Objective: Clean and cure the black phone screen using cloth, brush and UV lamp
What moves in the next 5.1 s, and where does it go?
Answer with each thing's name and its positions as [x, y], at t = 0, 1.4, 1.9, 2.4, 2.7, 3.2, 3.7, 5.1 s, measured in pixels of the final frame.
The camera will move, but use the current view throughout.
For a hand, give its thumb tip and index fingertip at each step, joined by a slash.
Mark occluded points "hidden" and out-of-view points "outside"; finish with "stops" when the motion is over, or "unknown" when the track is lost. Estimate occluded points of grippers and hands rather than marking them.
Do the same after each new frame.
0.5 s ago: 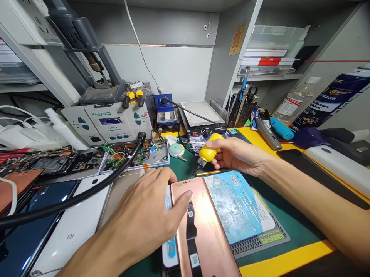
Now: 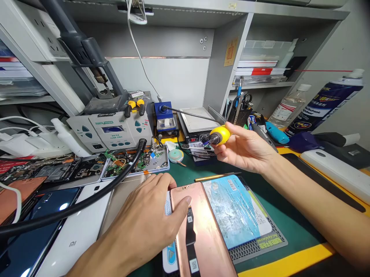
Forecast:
yellow squeeze bottle with needle tip: [220, 136] [251, 126] [250, 129] stops
right hand: [222, 125]/[216, 133] [249, 124]/[253, 122] [225, 142]/[230, 145] [226, 151]/[229, 152] [229, 152]/[230, 151] [224, 151]/[227, 154] [234, 127]/[233, 133] [197, 183]/[195, 187]

